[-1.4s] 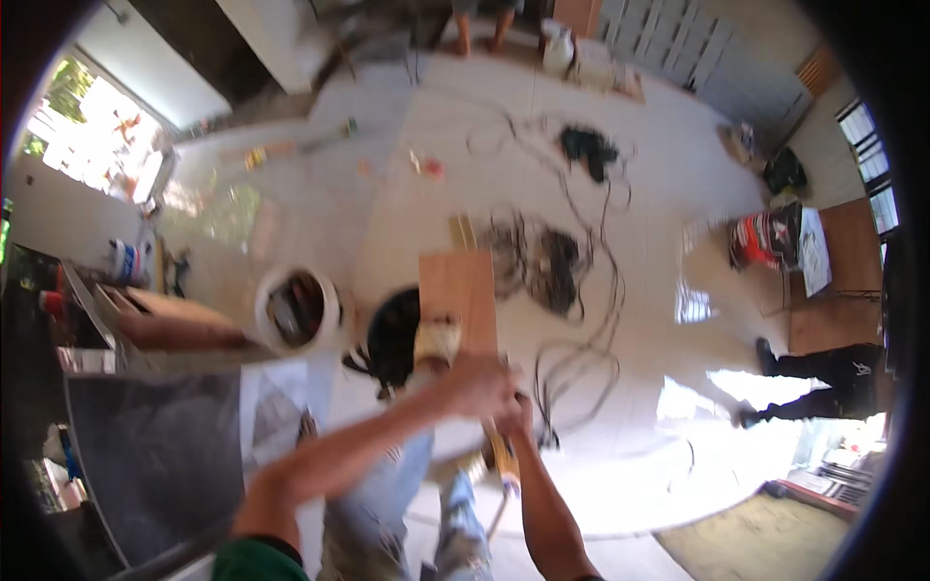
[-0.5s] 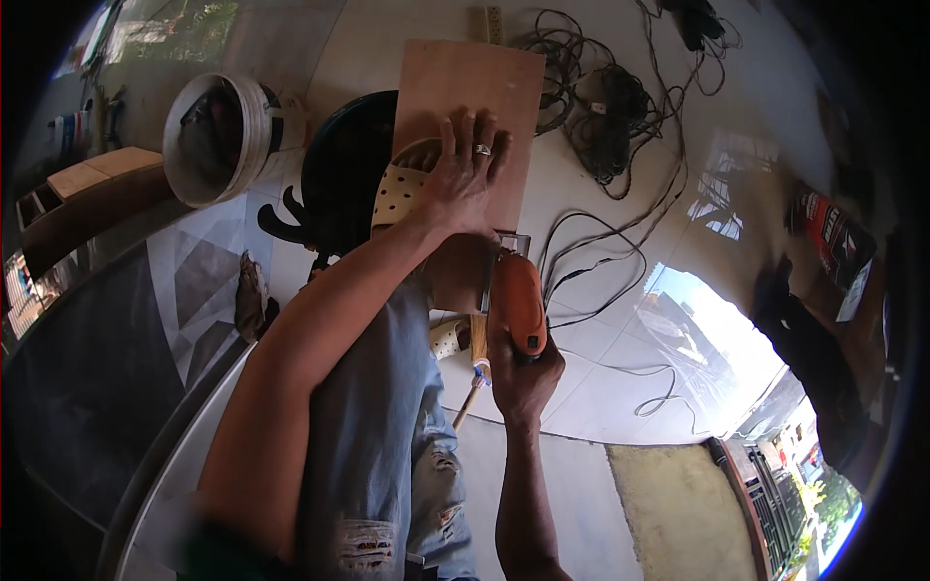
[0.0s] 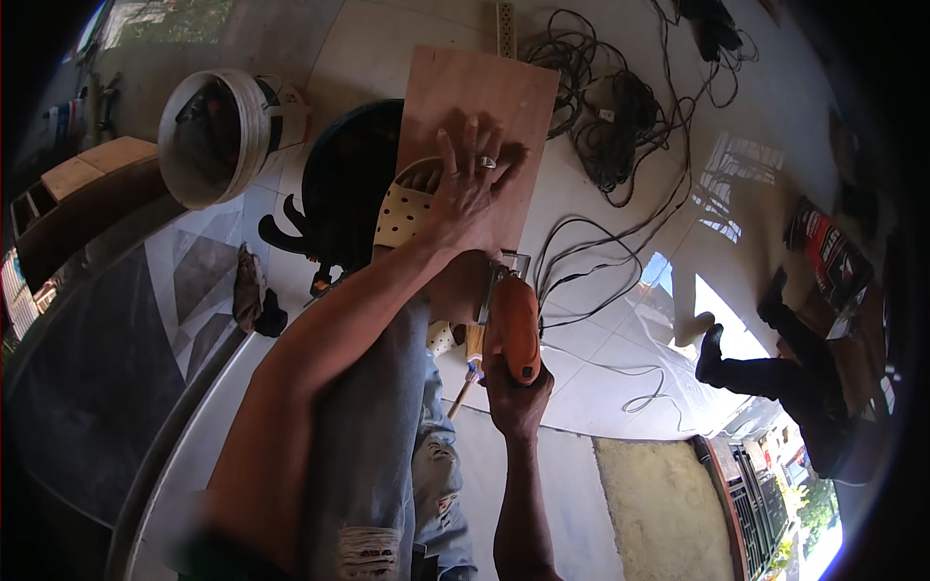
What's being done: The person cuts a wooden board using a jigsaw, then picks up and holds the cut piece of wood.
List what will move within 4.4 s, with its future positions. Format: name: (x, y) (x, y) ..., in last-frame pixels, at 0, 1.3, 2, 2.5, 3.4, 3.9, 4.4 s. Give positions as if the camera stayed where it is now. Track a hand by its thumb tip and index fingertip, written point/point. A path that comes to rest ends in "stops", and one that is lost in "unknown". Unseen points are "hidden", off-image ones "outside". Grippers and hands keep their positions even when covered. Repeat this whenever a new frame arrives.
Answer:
right hand: (495, 358)/(501, 359) (491, 369)/(500, 365) (492, 366)/(501, 361) (494, 366)/(503, 361) (496, 367)/(505, 362) (494, 374)/(504, 366) (493, 378)/(501, 376)

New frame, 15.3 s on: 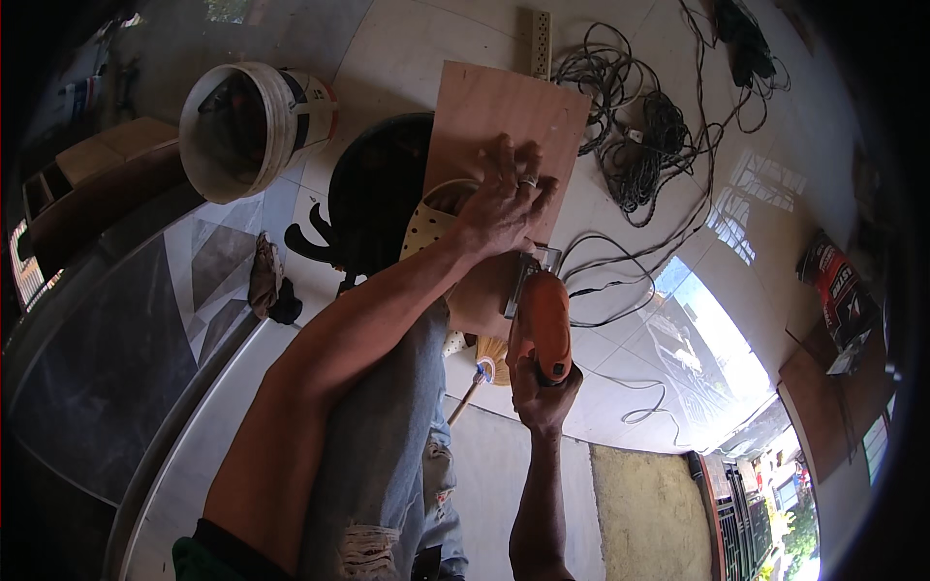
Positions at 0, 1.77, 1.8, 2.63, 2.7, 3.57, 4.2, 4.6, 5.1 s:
left hand: (530, 252)/(553, 183) (521, 250)/(530, 149) (522, 249)/(531, 148) (528, 242)/(535, 150) (528, 242)/(535, 151) (532, 242)/(533, 153) (535, 238)/(532, 154) (535, 237)/(530, 155) (529, 228)/(530, 153)
right hand: (523, 362)/(528, 359) (521, 370)/(528, 368) (521, 370)/(529, 367) (530, 357)/(537, 365) (531, 356)/(536, 366) (529, 358)/(535, 357) (534, 350)/(535, 363) stops

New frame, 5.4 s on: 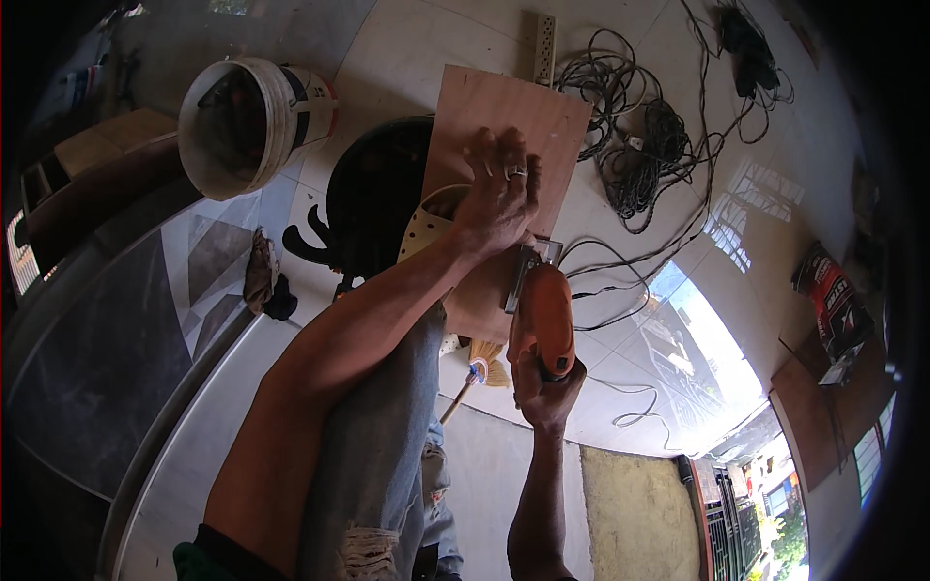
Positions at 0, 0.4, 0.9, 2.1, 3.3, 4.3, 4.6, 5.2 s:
orange jigsaw: (546, 311) (546, 310) (547, 307) (549, 304) (550, 301) (552, 298) stops
right hand: (528, 353)/(531, 360) (526, 356)/(533, 349) (529, 354)/(535, 345) (531, 348)/(537, 339) (529, 348)/(538, 336) (533, 345)/(540, 339) (534, 343)/(540, 338) (530, 332)/(538, 328)

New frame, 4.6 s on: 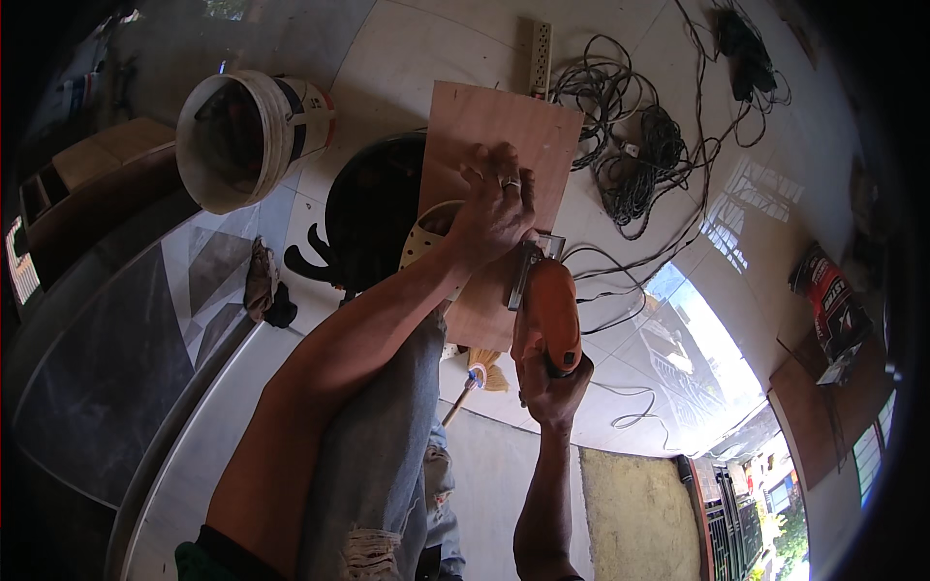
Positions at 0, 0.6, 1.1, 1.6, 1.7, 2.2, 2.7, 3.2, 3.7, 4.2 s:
left hand: (532, 224)/(517, 170) (527, 231)/(541, 123) (525, 242)/(542, 126) (527, 247)/(544, 128) (526, 246)/(543, 128) (534, 247)/(546, 130) (534, 247)/(545, 136) (533, 244)/(544, 135) (527, 240)/(540, 134) unknown
right hand: (532, 352)/(538, 346) (528, 341)/(536, 337) (521, 348)/(532, 344) (519, 359)/(537, 347) (519, 361)/(537, 349) (521, 365)/(538, 353) (521, 365)/(541, 348) (519, 365)/(540, 346) (510, 362)/(533, 348) (509, 358)/(530, 340)

